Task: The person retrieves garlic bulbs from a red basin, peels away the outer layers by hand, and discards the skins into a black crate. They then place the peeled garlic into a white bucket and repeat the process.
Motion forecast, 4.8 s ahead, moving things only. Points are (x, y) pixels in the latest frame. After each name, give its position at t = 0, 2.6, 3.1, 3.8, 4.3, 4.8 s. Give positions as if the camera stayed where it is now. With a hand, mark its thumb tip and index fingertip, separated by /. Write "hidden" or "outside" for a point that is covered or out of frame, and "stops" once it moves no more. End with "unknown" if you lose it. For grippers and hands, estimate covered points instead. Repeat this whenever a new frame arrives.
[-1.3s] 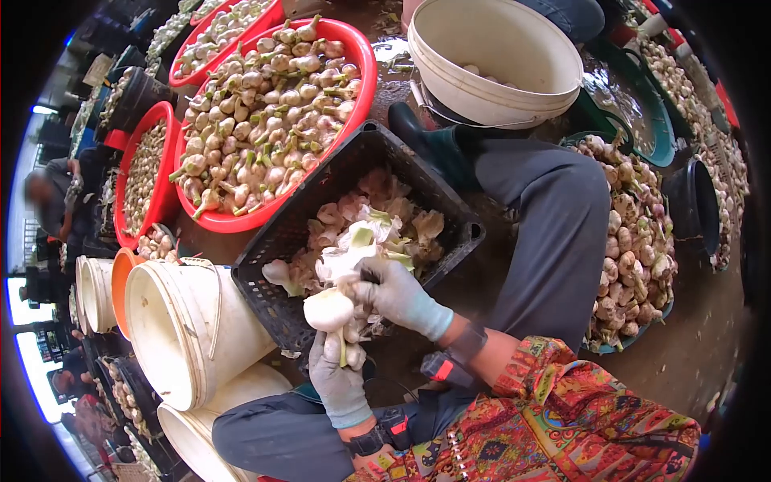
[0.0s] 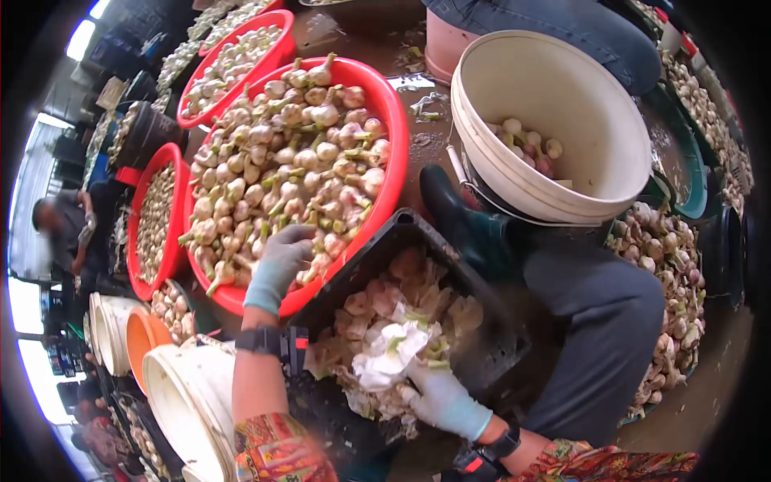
garlic bulb with green stem: hidden hidden (373, 451) (372, 432) (364, 434) (376, 442)

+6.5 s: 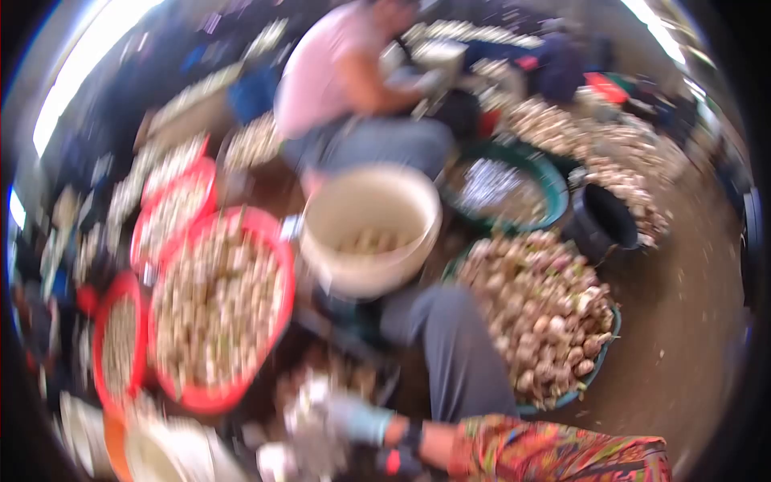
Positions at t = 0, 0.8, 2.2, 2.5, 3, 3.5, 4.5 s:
garlic bulb with green stem: (276, 462) (298, 454) (308, 452) (297, 442) (303, 441) (298, 450) hidden
left hand: (278, 470)/(283, 456) (286, 462)/(289, 452) (308, 463)/(303, 453) (301, 454)/(297, 445) (302, 455)/(310, 445) (290, 469)/(296, 460) (242, 347)/(236, 334)
right hand: (335, 421)/(330, 413) (309, 448)/(315, 442) (307, 430)/(309, 425) (314, 442)/(313, 431) (321, 416)/(317, 415) (320, 422)/(322, 419) (316, 426)/(318, 422)

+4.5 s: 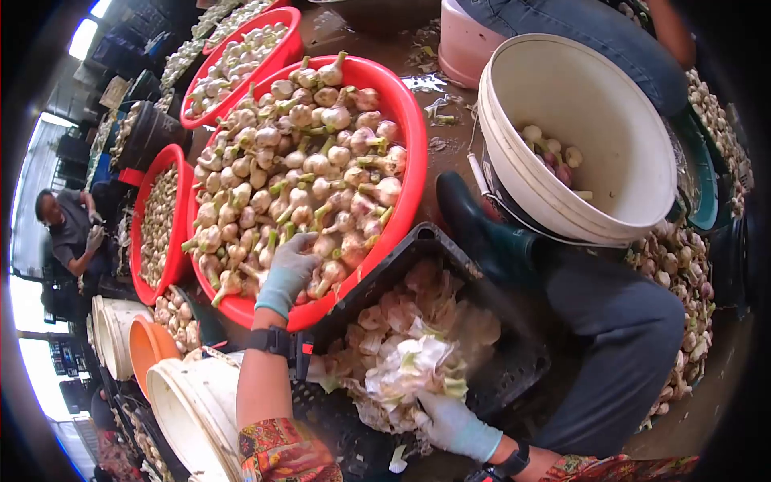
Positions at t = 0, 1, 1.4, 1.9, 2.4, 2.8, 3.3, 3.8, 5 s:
yellowish garlic bulb: hidden (358, 436) (382, 472) (387, 472) (400, 466) (387, 460) (370, 466) (390, 450) hidden
left hand: (319, 260)/(312, 235) (332, 443)/(360, 427) (358, 475)/(383, 466) (363, 468)/(387, 464) (394, 476)/(394, 449) (374, 471)/(378, 449) (360, 479)/(362, 457) (372, 471)/(379, 444) (242, 317)/(248, 297)
right hand: (415, 414)/(417, 404) (424, 450)/(408, 416) (410, 472)/(387, 453) (416, 465)/(406, 464) (413, 468)/(409, 455) (405, 446)/(407, 432) (394, 472)/(401, 455) (416, 442)/(409, 431) (423, 425)/(427, 416)

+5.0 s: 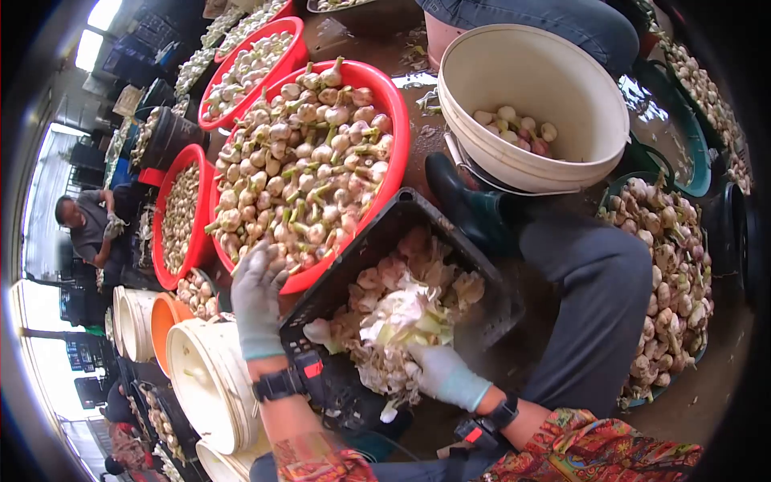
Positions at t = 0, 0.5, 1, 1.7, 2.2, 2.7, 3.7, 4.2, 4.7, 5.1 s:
large garlic bulb with stem: hidden (310, 228) (359, 385) (367, 409) hidden hidden (360, 402) (368, 389) (366, 403) (359, 398)
left hand: (256, 260)/(262, 247) (312, 225)/(305, 219) (337, 392)/(357, 378) (346, 416)/(363, 406) unknown
right hand: (407, 366)/(411, 359) (400, 342)/(406, 339) (391, 397)/(375, 367) (391, 402)/(383, 397) unknown

